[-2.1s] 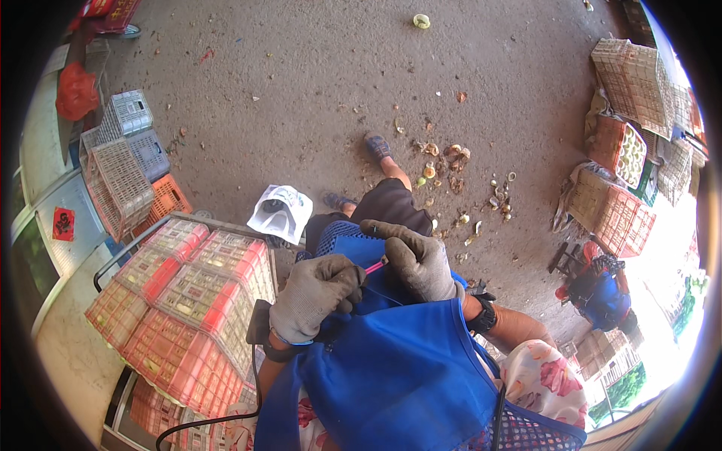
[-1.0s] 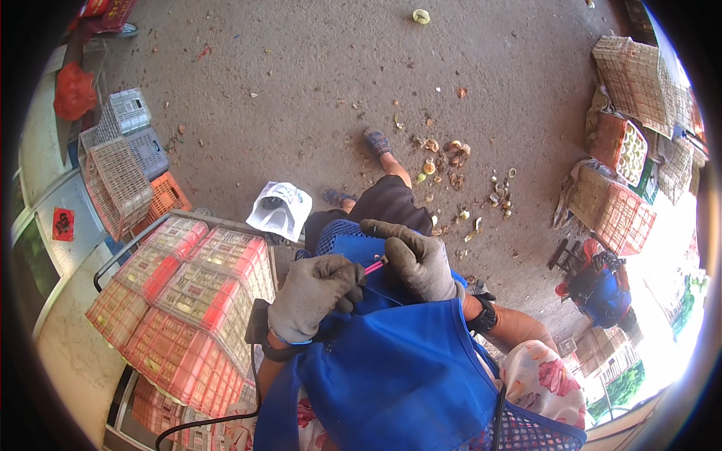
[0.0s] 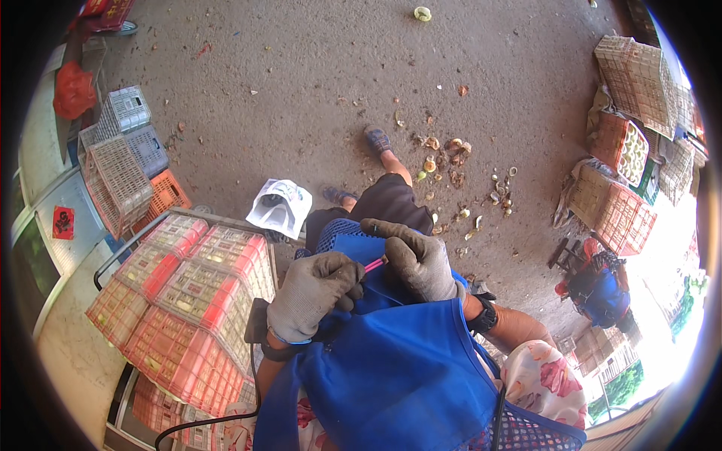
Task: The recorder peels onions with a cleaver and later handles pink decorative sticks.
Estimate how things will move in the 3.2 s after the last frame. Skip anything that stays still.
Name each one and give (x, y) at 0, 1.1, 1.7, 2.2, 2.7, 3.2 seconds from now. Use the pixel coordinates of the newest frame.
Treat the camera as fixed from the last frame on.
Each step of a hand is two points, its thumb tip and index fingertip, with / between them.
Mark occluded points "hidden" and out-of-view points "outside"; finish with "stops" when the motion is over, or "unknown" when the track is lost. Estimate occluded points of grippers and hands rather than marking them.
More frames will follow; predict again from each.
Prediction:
right hand: (388, 241)/(372, 226) (383, 256)/(377, 244) (379, 259)/(377, 241) (377, 268)/(388, 245) (380, 262)/(382, 232) (381, 250)/(373, 228)

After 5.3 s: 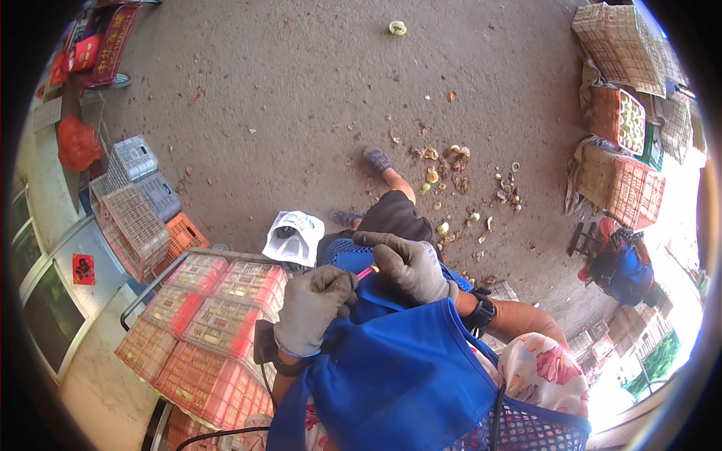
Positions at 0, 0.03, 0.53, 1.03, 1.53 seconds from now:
small pink stick: (363, 273) (363, 273) (362, 268) (358, 263) (354, 262)
small lighter: (376, 266) (376, 266) (375, 259) (369, 256) (365, 255)
left hand: (340, 291)/(354, 289) (340, 291)/(354, 289) (339, 285)/(351, 284) (338, 273)/(346, 276) (339, 265)/(345, 274)
right hand: (377, 249)/(363, 240) (376, 248)/(363, 241) (370, 249)/(362, 235) (370, 240)/(359, 228) (360, 243)/(351, 226)

